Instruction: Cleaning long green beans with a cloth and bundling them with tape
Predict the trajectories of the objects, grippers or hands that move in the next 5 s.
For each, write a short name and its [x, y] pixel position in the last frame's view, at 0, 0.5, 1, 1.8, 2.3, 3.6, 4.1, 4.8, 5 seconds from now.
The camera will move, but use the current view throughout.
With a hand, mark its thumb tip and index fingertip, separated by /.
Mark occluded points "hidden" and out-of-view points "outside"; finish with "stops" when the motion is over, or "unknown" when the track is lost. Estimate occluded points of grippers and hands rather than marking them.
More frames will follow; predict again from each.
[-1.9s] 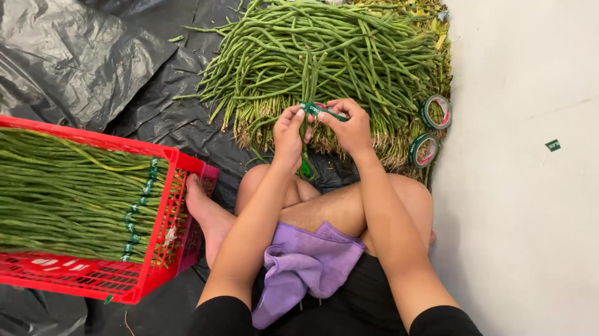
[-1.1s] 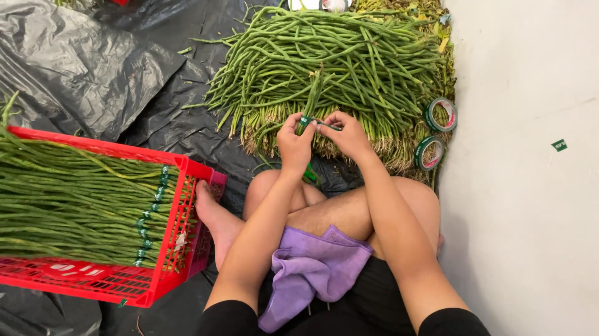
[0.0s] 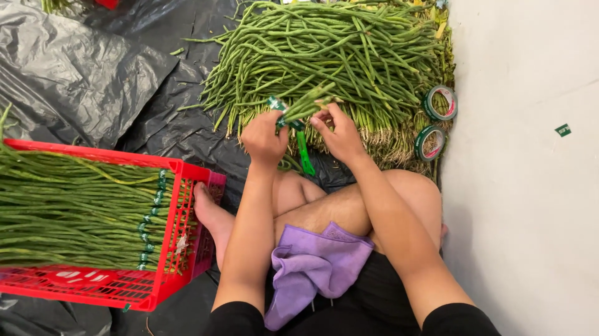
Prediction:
bundle of long green beans: [292, 114] [299, 121] [312, 122] [310, 119] stops
roll of green printed tape: [285, 114] [288, 112] [304, 116] [307, 116] [311, 114] [309, 125] [310, 123] [311, 132] [310, 135]
left hand: [287, 115]/[282, 107] [298, 119]/[288, 123] [308, 124]/[302, 120] [317, 123]/[302, 117] [314, 123]/[304, 118] [311, 120]/[303, 118] [308, 118]/[301, 116] [309, 120]/[303, 111] [310, 120]/[305, 110]
right hand: [309, 120]/[315, 116] [303, 135]/[304, 116] [306, 131]/[305, 116] [308, 126]/[308, 115] [310, 124]/[310, 113] [309, 127]/[310, 111] [310, 125]/[309, 110] [311, 120]/[310, 110] [310, 119]/[310, 108]

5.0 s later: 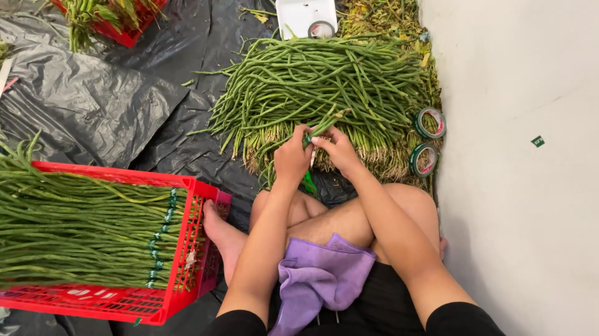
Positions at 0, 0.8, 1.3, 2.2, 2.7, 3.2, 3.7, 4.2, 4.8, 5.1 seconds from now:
bundle of long green beans: [309, 137] [321, 128] [320, 130] [318, 132] [318, 134] [322, 138] [312, 146] [318, 139] [313, 130] [302, 135]
roll of green printed tape: [312, 154] [322, 148] [316, 142] [321, 148] [317, 147] [321, 150] [324, 152] [336, 146] [345, 152] [342, 154]
left hand: [311, 141]/[307, 131] [323, 145]/[320, 129] [316, 139]/[315, 128] [311, 138]/[319, 127] [313, 141]/[318, 137] [316, 144]/[317, 135] [300, 152]/[304, 146] [307, 150]/[299, 147] [284, 144]/[280, 133] [271, 140]/[262, 140]
right hand: [311, 139]/[312, 129] [319, 141]/[318, 128] [318, 134]/[318, 123] [319, 133]/[317, 125] [319, 135]/[319, 128] [321, 142]/[321, 132] [327, 140]/[329, 129] [347, 135]/[345, 129] [360, 132]/[362, 126] [359, 134]/[360, 127]

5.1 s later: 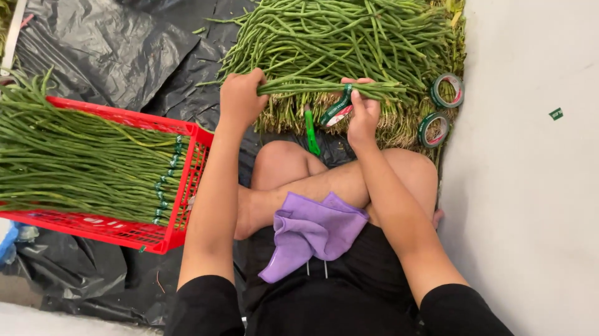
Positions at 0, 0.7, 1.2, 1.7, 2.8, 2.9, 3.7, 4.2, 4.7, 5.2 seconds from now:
bundle of long green beans: [299, 88] [298, 92] [304, 102] [326, 105] [319, 103] [320, 104] [315, 102] [311, 96] [310, 94] [313, 98]
roll of green printed tape: [338, 111] [337, 113] [344, 114] [326, 118] [325, 120] [328, 120] [321, 119] [318, 123] [322, 121] [328, 115]
left hand: [269, 92]/[260, 90] [273, 103]/[262, 101] [277, 132]/[264, 106] [328, 118]/[332, 95] [324, 107]/[322, 99] [323, 105]/[322, 98] [312, 107]/[317, 95] [309, 100]/[312, 91] [310, 98]/[311, 90] [316, 102]/[315, 97]
right hand: [357, 90]/[359, 84] [356, 91]/[361, 85] [359, 90]/[363, 84] [329, 102]/[331, 97] [322, 108]/[336, 91] [324, 109]/[337, 91] [328, 109]/[333, 84] [320, 106]/[324, 88] [323, 97]/[323, 93] [328, 97]/[336, 81]

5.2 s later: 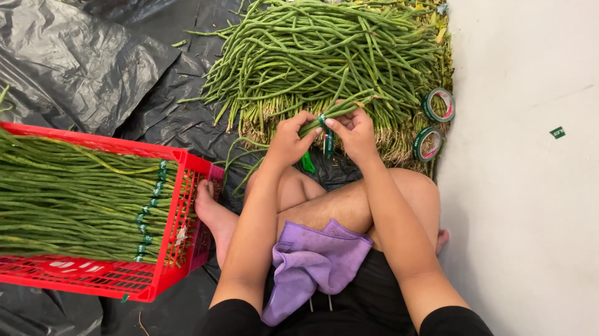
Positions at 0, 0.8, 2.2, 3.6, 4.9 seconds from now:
bundle of long green beans: [314, 124] [320, 126] [278, 110] [248, 101] [262, 106]
roll of green printed tape: [328, 141] [328, 138] [313, 124] [269, 112] [275, 112]
bright green utility knife: [307, 161] [307, 161] [307, 161] [308, 145] [343, 128]
left hand: [318, 130]/[317, 125] [324, 123]/[323, 127] [265, 105]/[278, 121] [255, 104]/[257, 106] [274, 111]/[259, 103]
right hand: [328, 122]/[336, 104] [332, 118]/[342, 103] [315, 136]/[323, 115] [308, 170]/[298, 154] [346, 140]/[342, 123]

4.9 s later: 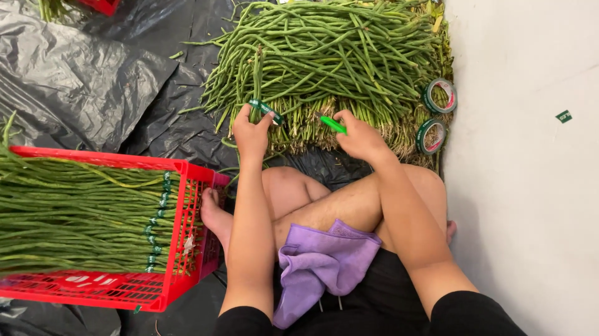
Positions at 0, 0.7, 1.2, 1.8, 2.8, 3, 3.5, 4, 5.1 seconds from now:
bundle of long green beans: [256, 108] [271, 113] [282, 121] [280, 118] [281, 121] [281, 122] [280, 121] [281, 123] [293, 122]
roll of green printed tape: [270, 114] [290, 125] [295, 130] [292, 127] [293, 131] [294, 131] [293, 130] [294, 132] [306, 141]
bright green utility knife: [334, 125] [319, 123] [315, 130] [333, 116] [314, 132] [312, 132] [329, 121] [312, 132] [328, 153]
left hand: [268, 113]/[253, 106] [290, 125]/[283, 119] [296, 133]/[287, 134] [291, 131]/[270, 117] [292, 134]/[285, 133] [293, 135]/[286, 132] [292, 133]/[285, 132] [292, 133]/[286, 132] [307, 139]/[302, 137]
right hand: [342, 137]/[337, 120] [328, 130]/[321, 119] [324, 136]/[319, 126] [344, 124]/[338, 115] [325, 138]/[320, 130] [322, 140]/[319, 130] [340, 127]/[336, 119] [324, 138]/[319, 128] [309, 129]/[310, 126]

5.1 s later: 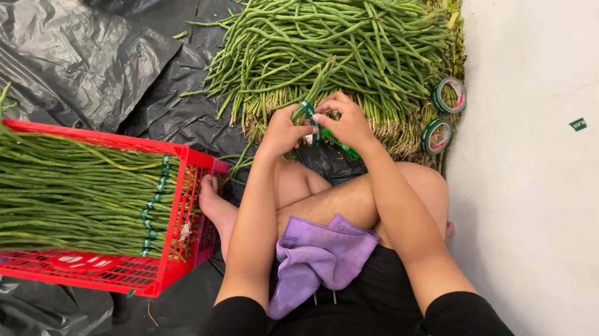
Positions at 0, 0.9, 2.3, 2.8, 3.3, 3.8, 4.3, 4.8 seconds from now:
bundle of long green beans: [300, 110] [292, 106] [297, 107] [301, 110] [302, 106] [315, 110] [316, 117] [317, 119]
roll of green printed tape: [313, 131] [310, 123] [313, 124] [313, 125] [306, 122] [312, 147] stops
left hand: [314, 128]/[309, 126] [310, 120]/[304, 117] [312, 122]/[307, 119] [317, 122]/[310, 119] [313, 118]/[301, 115] [318, 126]/[315, 102] [320, 124]/[318, 115] [316, 127]/[309, 131]
right hand: [316, 118]/[317, 114] [327, 102]/[334, 105] [327, 105]/[328, 104] [322, 108]/[321, 104] [323, 112]/[323, 108] [324, 106]/[323, 104] [330, 106]/[330, 106] [364, 100]/[362, 104]

